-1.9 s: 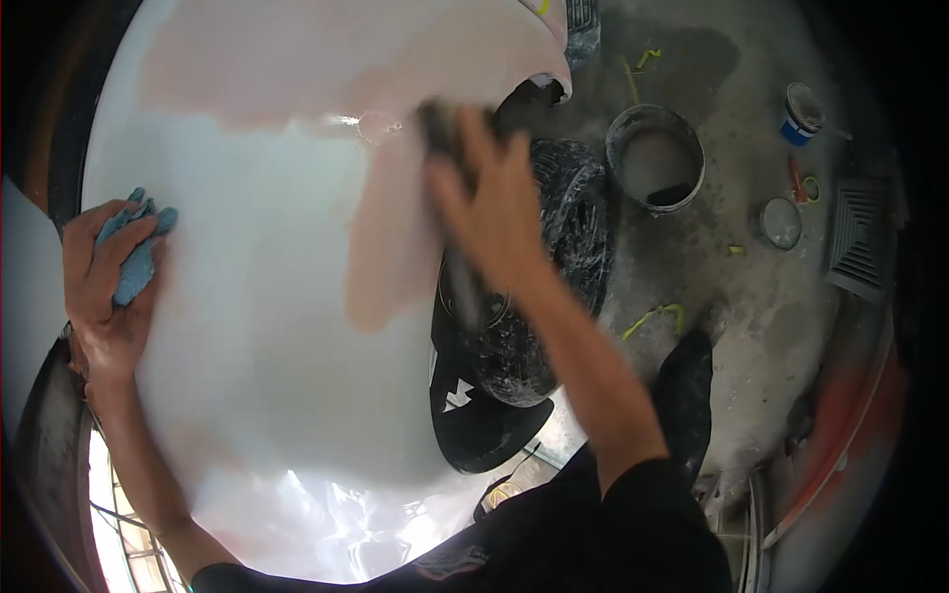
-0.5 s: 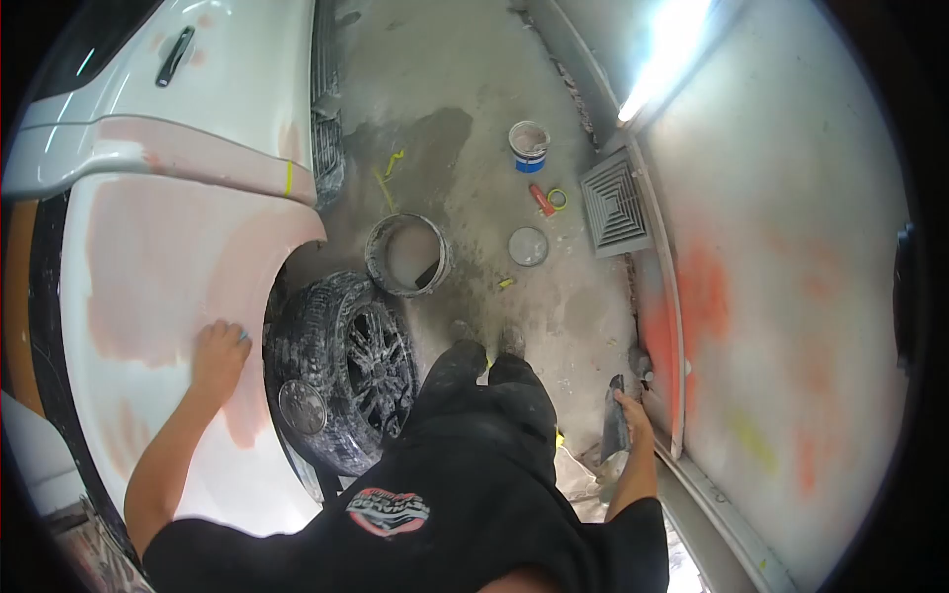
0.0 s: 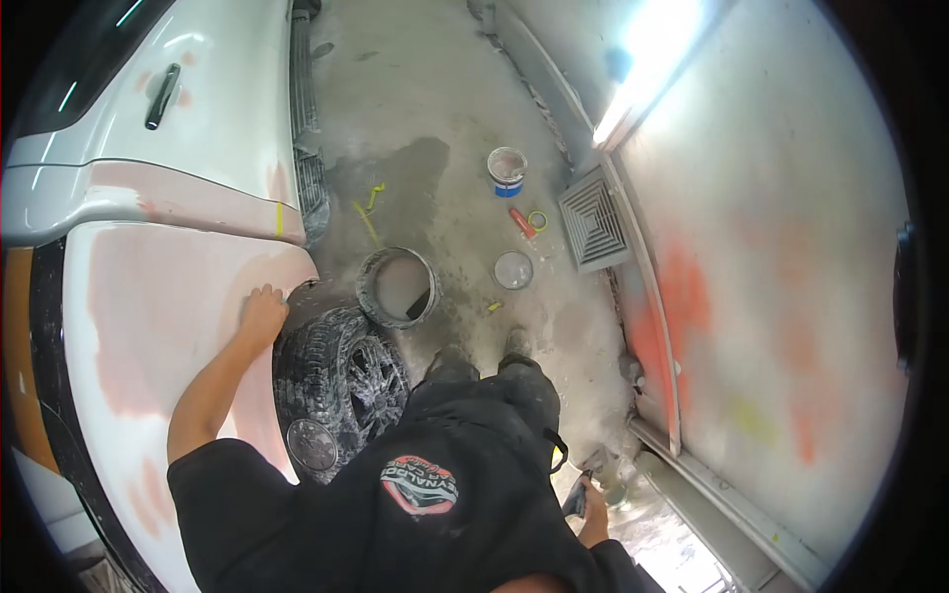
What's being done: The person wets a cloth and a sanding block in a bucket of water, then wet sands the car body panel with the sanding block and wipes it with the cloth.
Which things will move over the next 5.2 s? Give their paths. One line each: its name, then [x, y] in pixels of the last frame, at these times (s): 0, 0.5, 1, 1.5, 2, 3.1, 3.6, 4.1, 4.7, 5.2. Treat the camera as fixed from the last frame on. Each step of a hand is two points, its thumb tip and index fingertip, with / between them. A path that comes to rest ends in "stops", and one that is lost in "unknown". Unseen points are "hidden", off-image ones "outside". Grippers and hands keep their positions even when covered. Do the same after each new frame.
blue cloth: [273, 416] [291, 445] [328, 398] [362, 355] [298, 255] [351, 96] [372, 87] [338, 179] [365, 305] [332, 293]
long dark sanding block: [577, 497] [639, 380] [620, 338] [506, 293] [377, 264] [378, 88] [399, 82] [381, 181] [434, 318] [437, 293]
left hand: [277, 315]/[277, 314] [298, 458]/[294, 452] [451, 496]/[448, 497] [364, 355]/[353, 346] [279, 286]/[253, 284] [227, 405]/[265, 447] [270, 502]/[301, 521] [299, 177]/[267, 208] [373, 298]/[361, 302] [409, 283]/[395, 279]
right hand: [582, 476]/[577, 482] [636, 348]/[635, 349] [617, 323]/[622, 324] [466, 243]/[458, 255] [314, 221]/[309, 234] [332, 93]/[337, 102] [348, 86]/[354, 94] [339, 166]/[345, 181] [418, 299]/[426, 295] [433, 286]/[435, 292]

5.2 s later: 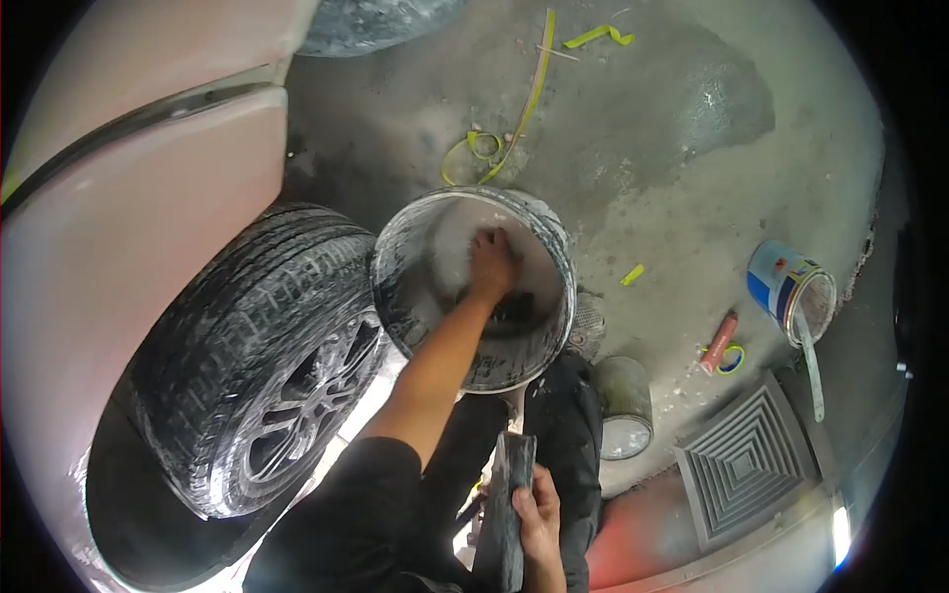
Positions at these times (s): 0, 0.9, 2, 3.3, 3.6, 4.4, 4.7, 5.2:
long dark sanding block: [507, 511] outside [109, 580] [102, 514] [98, 548] hidden [103, 530] [106, 551]
right hand: [517, 490]/[515, 465] outside unknown

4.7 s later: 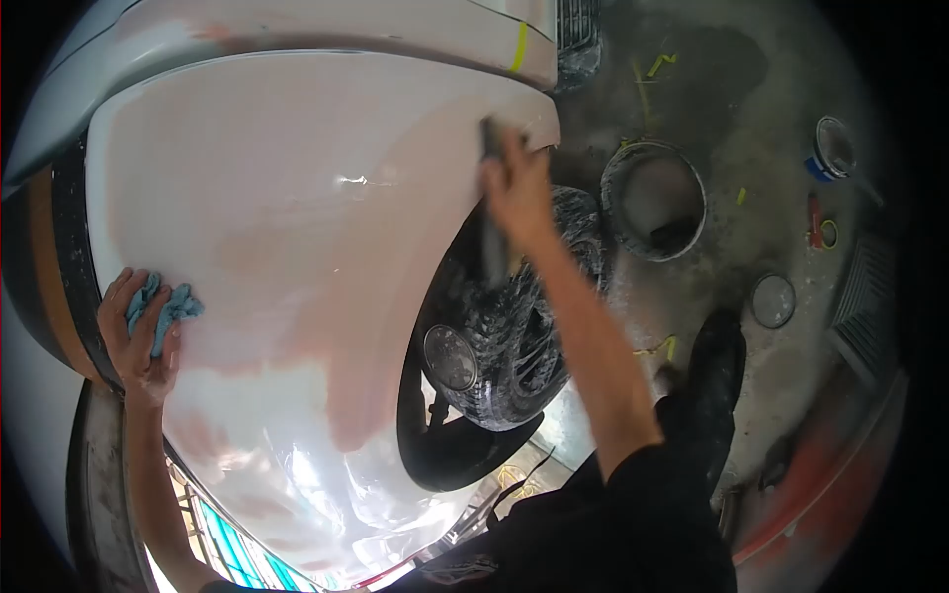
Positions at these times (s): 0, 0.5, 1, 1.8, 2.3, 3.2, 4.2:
long dark sanding block: [494, 202] [484, 216] [478, 240] [494, 209] [512, 190] [492, 224] [498, 197]
right hand: [487, 167]/[512, 130] [477, 185]/[502, 142] [471, 209]/[499, 162] [485, 168]/[510, 133] [504, 150]/[527, 126] [484, 194]/[508, 153] [494, 156]/[519, 126]

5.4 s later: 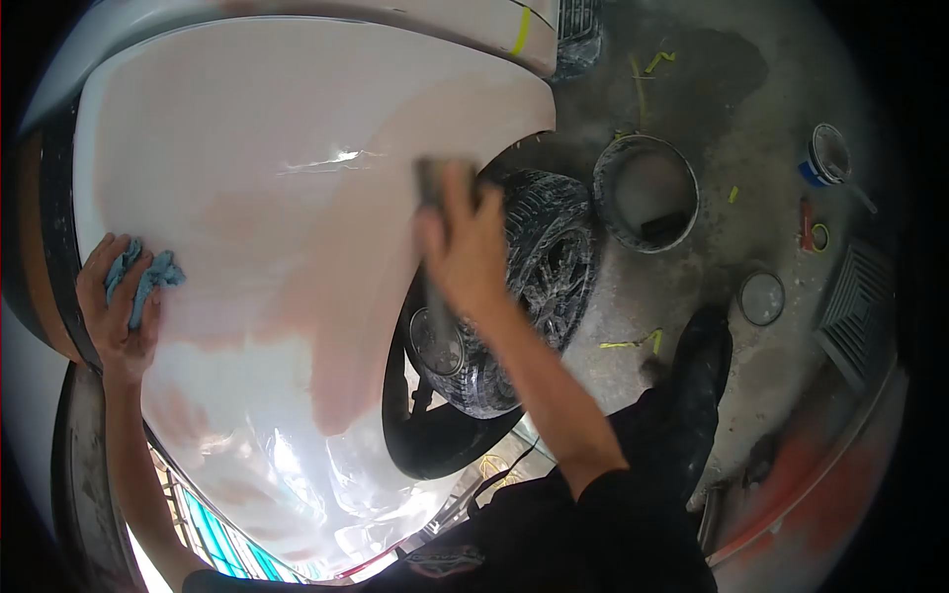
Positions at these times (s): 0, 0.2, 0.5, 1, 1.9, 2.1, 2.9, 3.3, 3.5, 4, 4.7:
blue cloth: [144, 276] [145, 278] [143, 277] [142, 279] [145, 275] [144, 274] [144, 277] [141, 286] [141, 308] [134, 311] [144, 278]
long dark sanding block: [443, 246] [478, 194] [446, 248] [461, 217] [478, 193] [436, 269] [415, 292] [370, 413] [399, 326] [396, 334] [401, 309]
right hand: [420, 223]/[454, 168] [467, 156]/[498, 117] [435, 215]/[466, 164] [451, 184]/[483, 138] [468, 155]/[494, 113] [422, 240]/[447, 186] [401, 284]/[415, 233] [371, 413]/[357, 387] [375, 340]/[385, 289] [372, 337]/[391, 285] [387, 315]/[410, 256]

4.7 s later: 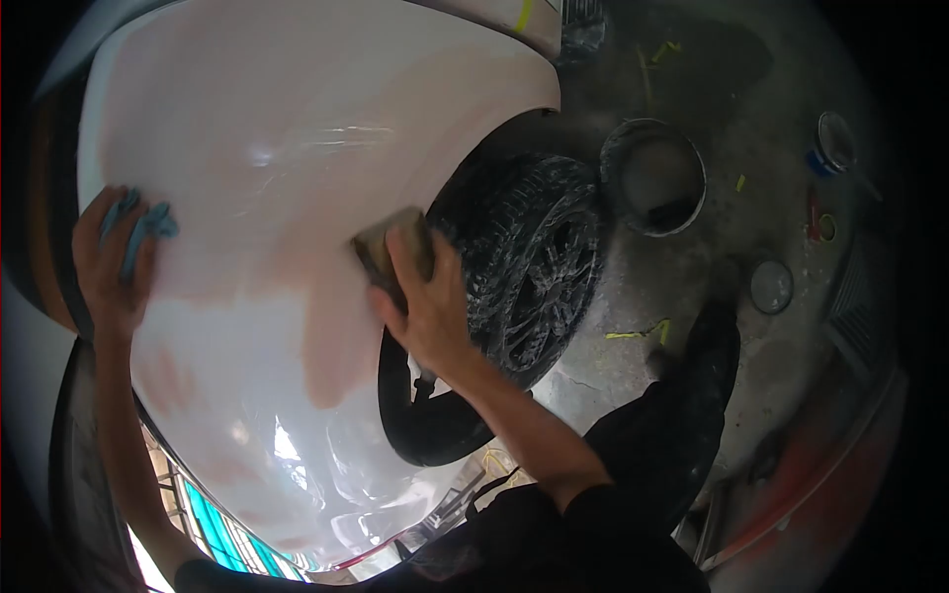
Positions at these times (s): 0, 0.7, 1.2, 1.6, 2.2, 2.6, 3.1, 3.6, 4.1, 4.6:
blue cloth: [141, 227] [143, 224] [142, 225] [144, 224] [146, 221] [144, 221] [145, 220] [147, 211] [151, 206] [146, 215]
long dark sanding block: [400, 267] [529, 130] [470, 166] [475, 160] [476, 142] [479, 141] [475, 134] [477, 134] [474, 127] [497, 121]
left hand: [137, 228]/[132, 202] [137, 229]/[137, 203] [142, 231]/[136, 202] [145, 236]/[138, 204] [145, 234]/[140, 202] [144, 232]/[139, 201] [145, 232]/[141, 197] [149, 228]/[145, 190] [151, 227]/[148, 184] [151, 233]/[144, 196]
right hand: [387, 274]/[411, 211] [523, 89]/[547, 75] [458, 137]/[494, 96] [482, 113]/[516, 89] [461, 120]/[492, 85] [461, 122]/[493, 87] [460, 110]/[492, 79] [458, 126]/[491, 85] [460, 117]/[489, 79] [480, 111]/[511, 73]

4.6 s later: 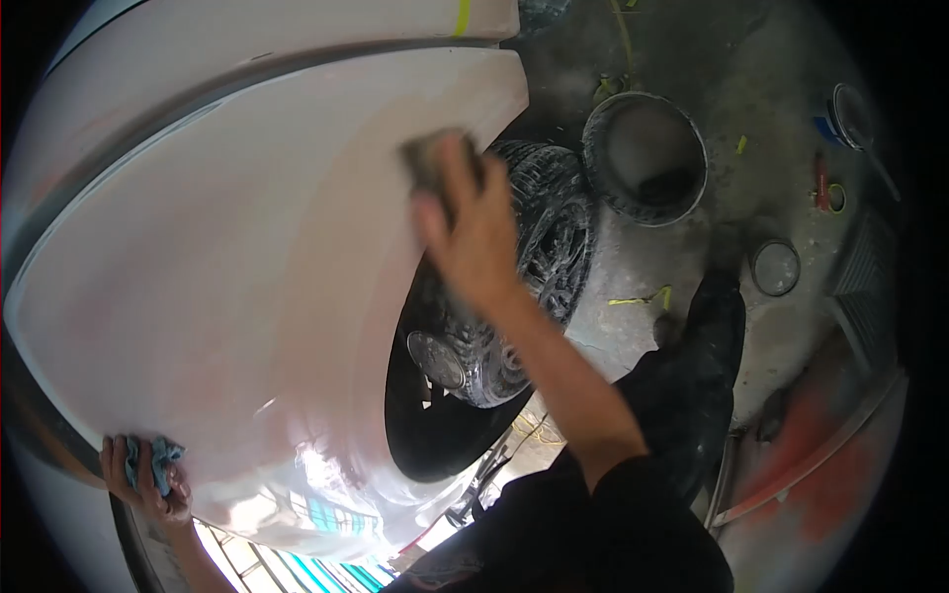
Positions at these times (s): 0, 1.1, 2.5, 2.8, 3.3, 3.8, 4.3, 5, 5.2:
long dark sanding block: [445, 215] [518, 141] [485, 179] [420, 259] [428, 258] [407, 289] [458, 226] [499, 163] [531, 150]
right hand: [422, 201]/[452, 134] [510, 88]/[530, 75] [467, 132]/[500, 95] [393, 254]/[413, 186] [404, 255]/[427, 188] [394, 296]/[408, 234] [437, 195]/[468, 143] [483, 122]/[512, 90] [527, 98]/[538, 93]

